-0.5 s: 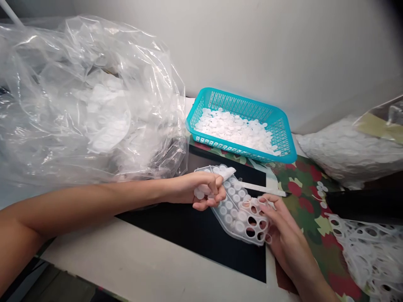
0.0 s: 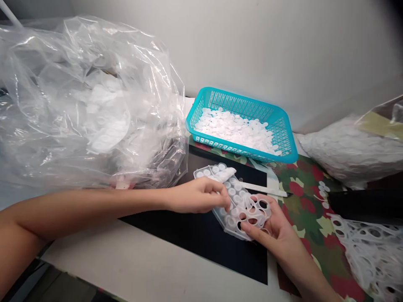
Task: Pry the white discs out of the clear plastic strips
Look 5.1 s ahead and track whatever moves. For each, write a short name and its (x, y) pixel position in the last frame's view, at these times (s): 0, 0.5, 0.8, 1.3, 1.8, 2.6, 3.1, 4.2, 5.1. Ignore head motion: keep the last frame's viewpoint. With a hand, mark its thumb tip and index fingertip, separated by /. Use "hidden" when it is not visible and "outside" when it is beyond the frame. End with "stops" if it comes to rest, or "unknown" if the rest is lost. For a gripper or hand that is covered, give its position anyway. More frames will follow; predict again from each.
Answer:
clear plastic strip with white discs: (237, 206) (234, 208) (234, 208) (240, 202) (246, 201) (247, 206) (244, 205) (249, 208) (253, 208)
handful of white discs: (204, 200) (208, 207) (210, 211) (206, 197) (202, 183) hidden hidden hidden hidden
left hand: (229, 203)/(226, 209) (232, 230)/(221, 231) (232, 228)/(223, 232) (224, 198)/(210, 198) (211, 186)/(201, 181) (222, 172)/(196, 175) (175, 204)/(169, 216) (236, 124)/(230, 114) (252, 230)/(235, 230)
right hand: (245, 219)/(251, 198) (236, 227)/(242, 208) (243, 221)/(248, 214) (267, 206)/(278, 204) (264, 213)/(261, 199) (261, 227)/(271, 234) (263, 228)/(269, 232) (274, 237)/(276, 230) (265, 242)/(257, 226)

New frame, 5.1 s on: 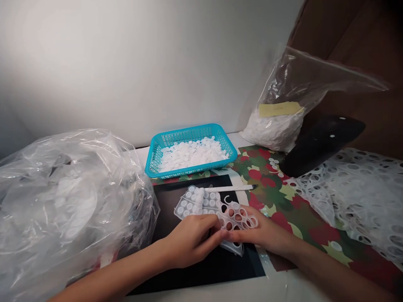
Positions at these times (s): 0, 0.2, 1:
left hand: (224, 233)/(215, 240) (222, 229)/(214, 241) (209, 204)/(199, 207)
right hand: (228, 238)/(227, 226) (230, 235)/(227, 222) (238, 205)/(239, 210)

